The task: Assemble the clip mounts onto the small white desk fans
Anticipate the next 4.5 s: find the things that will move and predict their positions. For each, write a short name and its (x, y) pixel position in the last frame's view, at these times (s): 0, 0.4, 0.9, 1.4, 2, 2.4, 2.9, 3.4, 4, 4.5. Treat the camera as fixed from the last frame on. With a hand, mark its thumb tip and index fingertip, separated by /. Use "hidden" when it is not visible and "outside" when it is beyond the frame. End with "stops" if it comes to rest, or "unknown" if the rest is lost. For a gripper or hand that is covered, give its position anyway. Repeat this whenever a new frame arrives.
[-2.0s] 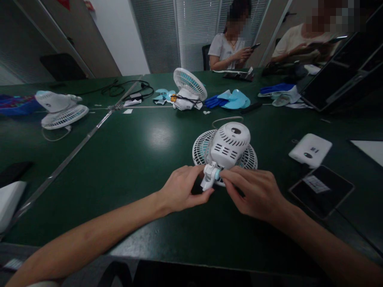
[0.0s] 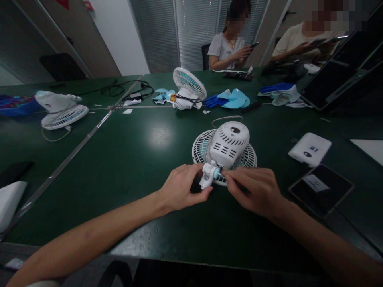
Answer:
small white desk fan: (226, 148) (226, 148) (226, 148) (225, 148) (195, 143) (135, 118) (131, 115) (131, 115) (161, 119) (216, 149)
white plastic clip mount: (207, 175) (207, 175) (205, 174) (199, 168) (163, 138) (108, 122) (107, 123) (106, 124) (154, 145) (165, 153)
light blue knob screw: (217, 173) (217, 173) (216, 171) (207, 168) (166, 133) (111, 122) (112, 120) (124, 140) (160, 143) (202, 185)
left hand: (209, 189)/(207, 169) (208, 188)/(206, 169) (207, 186)/(205, 169) (200, 179)/(204, 156) (165, 136)/(169, 130) (115, 126)/(108, 120) (117, 123)/(111, 116) (112, 124)/(109, 126) (156, 132)/(156, 132) (205, 172)/(203, 172)
right hand: (229, 179)/(224, 178) (232, 182)/(221, 176) (228, 187)/(217, 180) (222, 187)/(210, 179) (225, 187)/(211, 179) (224, 187)/(211, 180) (223, 188)/(209, 181) (222, 188)/(209, 181) (221, 189)/(208, 181) (215, 195)/(205, 183)

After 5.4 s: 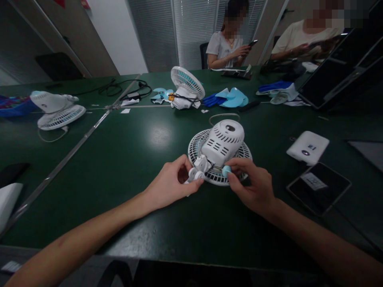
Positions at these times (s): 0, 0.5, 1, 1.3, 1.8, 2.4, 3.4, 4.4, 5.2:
white plastic clip mount: (195, 175) (192, 167) (191, 165) (201, 172) (204, 175) (206, 178) stops
light blue knob screw: (226, 171) (223, 172) (221, 172) (223, 171) (221, 172) (214, 173) (218, 175) (216, 172) (214, 175)
left hand: (203, 182)/(191, 176) (201, 169)/(188, 168) (197, 166)/(192, 162) (205, 183)/(200, 167) (209, 190)/(201, 174) (211, 194)/(203, 176) (211, 197)/(206, 173) (209, 193)/(205, 173) (207, 192)/(205, 172)
right hand: (229, 174)/(227, 167) (226, 174)/(224, 168) (225, 176)/(223, 168) (227, 176)/(224, 167) (226, 177)/(223, 169) (224, 178)/(218, 172) (225, 183)/(217, 171) (230, 183)/(214, 176) (225, 179)/(214, 169)

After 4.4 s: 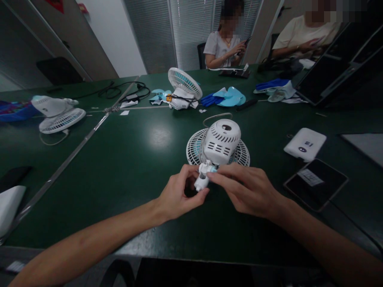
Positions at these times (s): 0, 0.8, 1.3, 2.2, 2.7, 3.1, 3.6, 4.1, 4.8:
small white desk fan: (220, 147) (220, 148) (219, 147) (220, 147) (217, 146) (170, 135) (128, 116) (127, 115) (145, 118)
white plastic clip mount: (202, 178) (202, 177) (201, 177) (202, 177) (184, 160) (144, 141) (107, 124) hidden hidden
light blue knob screw: (213, 170) (211, 174) (211, 175) (211, 170) (189, 155) (141, 128) (110, 124) (124, 133) (142, 145)
left hand: (206, 191)/(202, 171) (204, 190)/(202, 170) (204, 191)/(201, 171) (204, 190)/(201, 171) (191, 165)/(196, 153) (147, 131)/(145, 129) (115, 127)/(108, 123) (121, 127)/(109, 119) (141, 131)/(137, 132)
right hand: (226, 181)/(209, 173) (221, 177)/(210, 167) (222, 179)/(210, 170) (224, 180)/(210, 172) (220, 177)/(210, 165) (224, 176)/(213, 164) (222, 176)/(211, 165) (222, 176)/(211, 166) (219, 178)/(207, 169)

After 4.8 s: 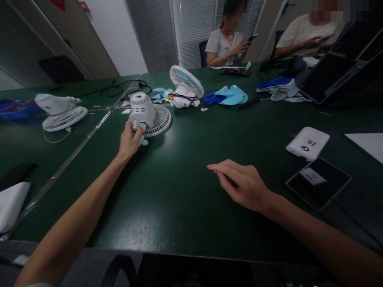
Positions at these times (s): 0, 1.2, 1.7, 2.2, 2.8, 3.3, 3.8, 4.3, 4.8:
small white desk fan: (148, 116) (226, 147) stops
white plastic clip mount: hidden hidden (186, 161) (180, 150) (190, 161) (201, 165) (204, 168) stops
light blue knob screw: (144, 143) hidden hidden (215, 173) (214, 170) (215, 166) (216, 168) stops
left hand: (143, 129)/(139, 130) (201, 172)/(191, 172) (191, 159)/(190, 157) (182, 154)/(184, 147) (198, 166)/(194, 158) (202, 174)/(203, 160) (206, 181)/(207, 162) (209, 183)/(208, 163) (208, 184)/(207, 164)
right hand: (221, 176)/(209, 167) (210, 193)/(200, 184) (211, 193)/(202, 187) (219, 178)/(212, 172) (222, 176)/(211, 171) (225, 175)/(212, 168) (230, 174)/(216, 170) (220, 173)/(215, 167) (221, 173)/(214, 164)

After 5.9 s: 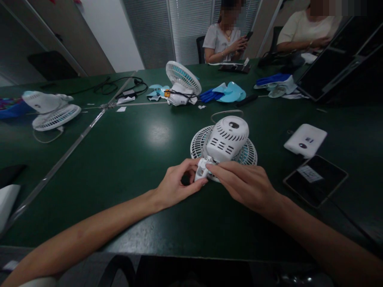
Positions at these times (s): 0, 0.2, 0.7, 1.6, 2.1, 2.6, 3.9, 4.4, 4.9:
small white desk fan: (225, 143) (226, 144) (225, 143) (225, 143) (225, 144) (225, 144) (119, 113) stops
white plastic clip mount: (202, 170) (202, 170) (202, 170) (202, 170) (201, 170) (200, 169) (94, 126) stops
light blue knob screw: (211, 170) (212, 170) (212, 171) (211, 170) (210, 171) (209, 168) (97, 124) (102, 122) (100, 122)
left hand: (205, 183)/(204, 163) (206, 183)/(204, 164) (206, 183)/(204, 164) (205, 183)/(205, 164) (205, 184)/(205, 164) (203, 181)/(203, 164) (106, 127)/(97, 120) (106, 125)/(100, 118) (107, 125)/(99, 118)

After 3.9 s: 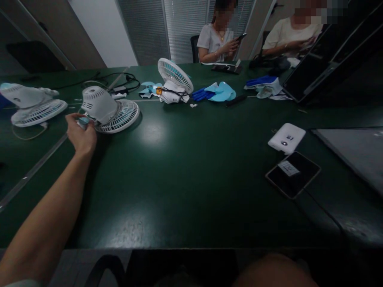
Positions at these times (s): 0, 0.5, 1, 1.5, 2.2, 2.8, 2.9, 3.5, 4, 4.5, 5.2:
small white desk fan: (108, 110) (109, 109) (108, 109) (108, 110) (132, 113) (193, 129) stops
white plastic clip mount: (81, 123) (83, 122) (84, 122) (85, 121) (115, 137) (152, 156) (163, 162) (164, 165) (173, 154) (177, 148) (185, 153)
light blue knob screw: (84, 120) (89, 118) (87, 118) (106, 136) (106, 136) (190, 166) (191, 166) (197, 162) (200, 155) (196, 153) (199, 151)
left hand: (95, 124)/(84, 116) (94, 121)/(88, 114) (96, 122)/(86, 114) (95, 122)/(82, 122) (135, 127)/(134, 129) (179, 146)/(180, 150) (162, 138)/(170, 142) (172, 168)/(178, 159) (178, 161)/(173, 149) (181, 155)/(176, 145) (186, 164)/(184, 150)

